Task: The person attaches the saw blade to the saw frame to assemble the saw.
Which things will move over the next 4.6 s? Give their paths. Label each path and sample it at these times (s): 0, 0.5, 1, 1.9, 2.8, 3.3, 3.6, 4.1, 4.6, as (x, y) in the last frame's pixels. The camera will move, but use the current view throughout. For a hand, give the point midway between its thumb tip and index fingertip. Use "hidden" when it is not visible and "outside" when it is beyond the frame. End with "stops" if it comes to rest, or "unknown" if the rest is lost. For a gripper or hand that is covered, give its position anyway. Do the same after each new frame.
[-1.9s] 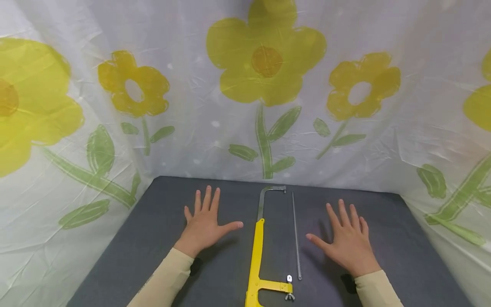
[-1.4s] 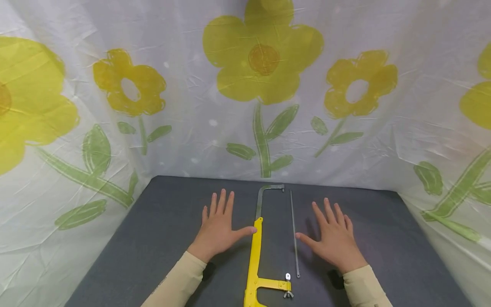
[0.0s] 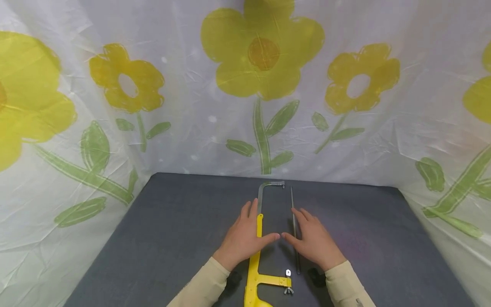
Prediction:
left hand: (262, 215) (264, 218) (263, 221) (260, 225) stops
right hand: (283, 222) (282, 223) (285, 223) (289, 237) stops

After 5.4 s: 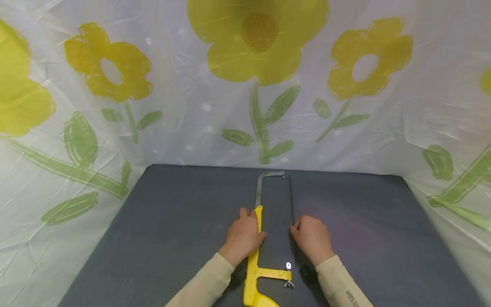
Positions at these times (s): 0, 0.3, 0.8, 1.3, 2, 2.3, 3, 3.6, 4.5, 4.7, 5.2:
right hand: (289, 231) (291, 227) (291, 225) (291, 225) (285, 225) (285, 225) (284, 226) (283, 225) (282, 227) (283, 228) (287, 267)

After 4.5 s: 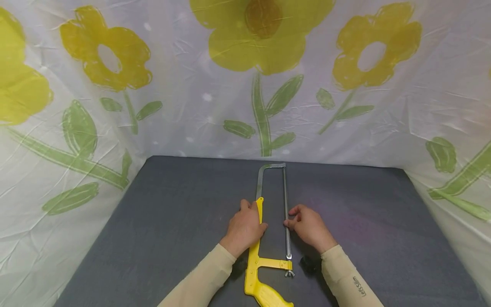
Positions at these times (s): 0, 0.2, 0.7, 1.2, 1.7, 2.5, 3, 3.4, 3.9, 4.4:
right hand: (283, 219) (284, 221) (287, 259) (288, 270) (288, 274) (288, 276) (285, 281) (283, 276) stops

